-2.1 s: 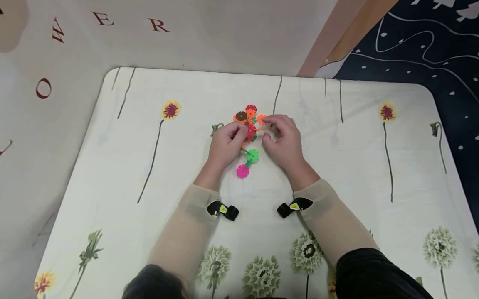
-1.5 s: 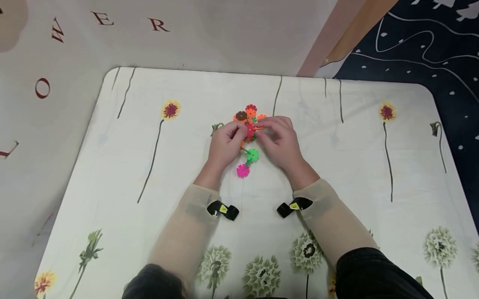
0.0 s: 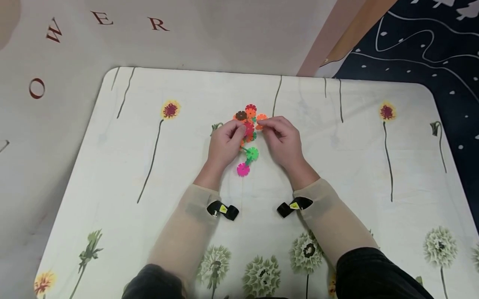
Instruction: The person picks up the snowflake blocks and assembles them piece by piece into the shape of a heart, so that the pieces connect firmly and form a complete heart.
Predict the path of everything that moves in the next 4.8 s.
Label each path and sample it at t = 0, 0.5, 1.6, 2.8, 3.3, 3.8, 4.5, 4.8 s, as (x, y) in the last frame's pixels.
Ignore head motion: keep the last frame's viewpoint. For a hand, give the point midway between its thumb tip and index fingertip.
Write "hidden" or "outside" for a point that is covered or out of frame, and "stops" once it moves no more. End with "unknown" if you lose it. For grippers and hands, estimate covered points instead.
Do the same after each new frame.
light orange snowflake block: (262, 118) (262, 118) (261, 119) (265, 128) stops

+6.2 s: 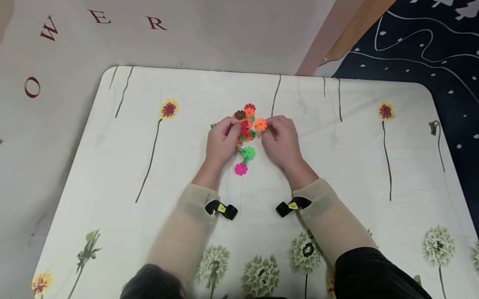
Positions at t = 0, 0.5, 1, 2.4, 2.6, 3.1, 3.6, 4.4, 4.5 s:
red snowflake block: (244, 127) (239, 128) (239, 128) (237, 127) stops
orange snowflake block: (252, 125) (247, 125) (246, 125) (243, 123) (244, 124) hidden hidden (243, 127) (243, 128)
orange snowflake block: (249, 138) (249, 138) (255, 138) (264, 122) stops
right hand: (257, 127) (243, 138) (248, 137) (261, 122) (261, 122) (257, 124) (260, 119) (256, 118) (256, 119)

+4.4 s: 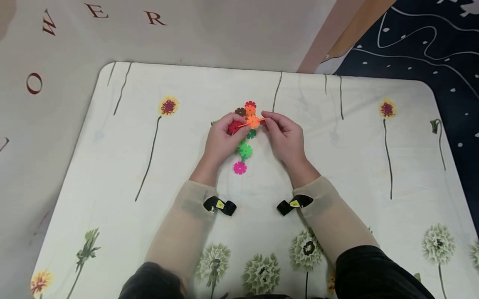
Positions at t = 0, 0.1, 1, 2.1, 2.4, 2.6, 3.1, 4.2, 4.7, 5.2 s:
green snowflake block: (251, 133) (251, 133) (251, 133) (251, 133) (250, 134) (251, 135) (251, 136) (269, 115) (268, 117) (265, 118)
right hand: (257, 116) (257, 117) (252, 125) (247, 133) (245, 137) (245, 137) (244, 135) (269, 110) (264, 113) (262, 113)

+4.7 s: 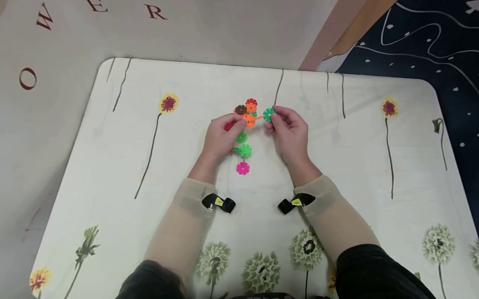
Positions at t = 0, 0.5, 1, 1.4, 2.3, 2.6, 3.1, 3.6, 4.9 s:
orange snowflake block: hidden hidden hidden hidden (251, 130) (254, 130) (262, 123) (274, 111) (275, 114)
right hand: (265, 111) (264, 111) (262, 113) (267, 108) (246, 131) (247, 129) (257, 118) (271, 110) (272, 111)

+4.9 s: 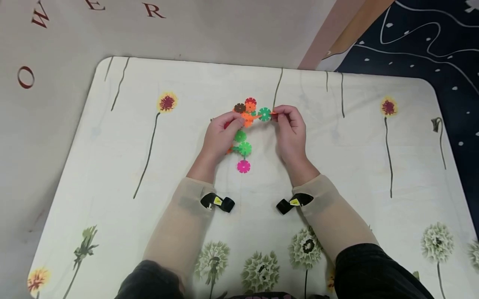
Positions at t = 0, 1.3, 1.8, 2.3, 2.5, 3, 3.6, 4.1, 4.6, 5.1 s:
green snowflake block: (265, 115) (265, 114) (264, 111) (260, 107) (261, 108) (261, 108) (260, 106) (261, 108) (264, 113) (265, 115)
orange snowflake block: (275, 113) (272, 110) (274, 108) (270, 103) (271, 102) (271, 102) (270, 101) (271, 103) (274, 109) (274, 111)
green snowflake block: (254, 113) (254, 113) (254, 113) (254, 119) (254, 122) (254, 128) (256, 130) (279, 108) stops
right hand: (271, 111) (269, 105) (272, 102) (243, 129) (243, 130) (246, 128) (248, 128) (274, 105) (282, 102) (279, 103)

